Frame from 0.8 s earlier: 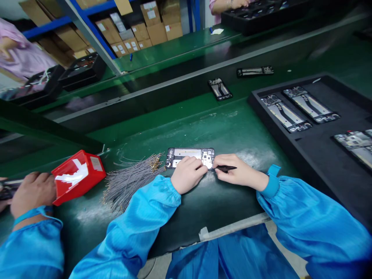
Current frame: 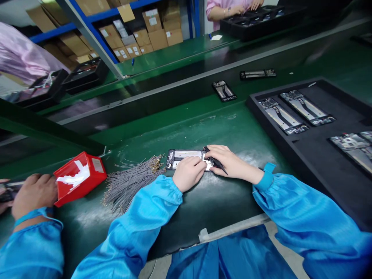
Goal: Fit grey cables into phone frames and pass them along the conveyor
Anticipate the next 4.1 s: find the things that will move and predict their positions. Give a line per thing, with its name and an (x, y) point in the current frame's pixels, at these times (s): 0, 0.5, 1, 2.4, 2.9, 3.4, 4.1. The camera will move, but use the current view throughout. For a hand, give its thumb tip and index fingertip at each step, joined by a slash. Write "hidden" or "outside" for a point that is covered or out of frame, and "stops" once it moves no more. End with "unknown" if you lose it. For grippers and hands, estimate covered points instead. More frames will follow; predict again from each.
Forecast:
black tweezers: (216, 160) (215, 161) (212, 158) (209, 158) (207, 157) (206, 158) (200, 158)
left hand: (206, 167)/(205, 168) (206, 171)/(209, 169) (206, 174)/(209, 173) (196, 171)/(202, 171) (194, 171)/(200, 173) stops
right hand: (210, 168)/(204, 159) (211, 168)/(204, 160) (211, 166)/(203, 158) (205, 168)/(202, 157) (201, 169)/(200, 155) (201, 168)/(199, 158) (200, 166)/(197, 158)

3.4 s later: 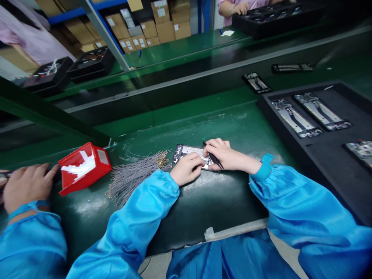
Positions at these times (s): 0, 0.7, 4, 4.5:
black tweezers: (213, 157) (207, 157) (200, 168) (204, 154)
black and silver phone frame: (196, 157) (192, 156) (205, 95) (205, 95)
left hand: (200, 166)/(205, 168) (199, 168)/(205, 170) (188, 164)/(186, 163) (190, 165)/(191, 167)
right hand: (208, 167)/(206, 157) (207, 165)/(204, 156) (196, 171)/(192, 166) (196, 159)/(195, 161)

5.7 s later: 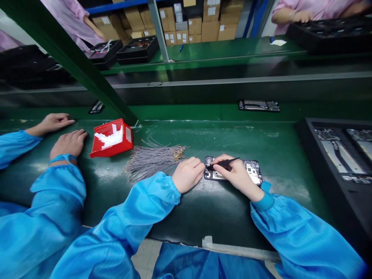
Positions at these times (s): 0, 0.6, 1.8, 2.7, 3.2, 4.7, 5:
black tweezers: (223, 164) (223, 164) (271, 168) (266, 187) (261, 195) (249, 175) (246, 174)
black and silver phone frame: (232, 170) (233, 170) (230, 170) (218, 168) stops
left hand: (205, 169)/(202, 171) (205, 170)/(201, 173) (216, 187)/(212, 187) (234, 186)/(230, 187) (235, 186)/(230, 187) (233, 187)/(239, 188) (233, 187)/(240, 187)
right hand: (214, 165)/(212, 165) (214, 165)/(212, 166) (262, 169)/(262, 172) (252, 186)/(250, 185) (249, 194)/(245, 192) (242, 182)/(239, 172) (243, 182)/(238, 172)

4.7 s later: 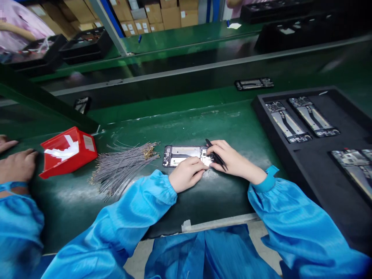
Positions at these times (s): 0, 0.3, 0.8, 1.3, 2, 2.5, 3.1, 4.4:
black tweezers: (216, 156) (215, 156) (212, 153) (212, 153) (211, 153) (211, 154) (209, 153) (203, 150)
left hand: (204, 170)/(210, 170) (204, 170)/(210, 169) (203, 170)/(210, 170) (197, 168)/(204, 167) (196, 167)/(202, 168) (196, 167)/(202, 169) (194, 166)/(199, 168) (194, 164)/(198, 165)
right hand: (212, 163)/(207, 155) (213, 164)/(207, 155) (212, 162)/(205, 154) (212, 163)/(206, 154) (209, 164)/(205, 154) (209, 163)/(205, 154) (203, 164)/(204, 153) (201, 163)/(200, 154)

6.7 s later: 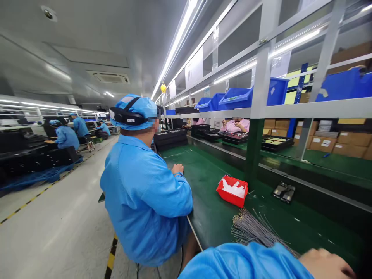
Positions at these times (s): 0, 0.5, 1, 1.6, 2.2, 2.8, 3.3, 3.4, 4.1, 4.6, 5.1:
black and silver phone frame: (284, 192) (284, 192) (319, 201) outside hidden outside outside outside outside outside outside

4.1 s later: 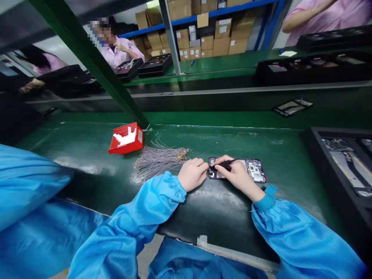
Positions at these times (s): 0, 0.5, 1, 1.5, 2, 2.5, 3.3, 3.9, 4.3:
black tweezers: (224, 164) (220, 171) (289, 160) (261, 182) (258, 180) (257, 182) (246, 175) (241, 174) (241, 172)
black and silver phone frame: (237, 170) (237, 169) (236, 171) (214, 168) (214, 167) (215, 167) (214, 172) stops
left hand: (206, 170)/(206, 172) (207, 171)/(206, 172) (207, 179)/(208, 178) (219, 183)/(219, 182) (224, 180)/(220, 181) (223, 181)/(220, 181) (225, 181)/(222, 181) (223, 185)/(229, 185) (223, 191)/(229, 189)
right hand: (216, 166)/(215, 166) (214, 171)/(212, 173) (272, 160)/(271, 160) (248, 181)/(247, 179) (245, 180)/(244, 180) (244, 182)/(243, 182) (239, 182)/(234, 172) (237, 185)/(230, 171) (237, 185)/(231, 169)

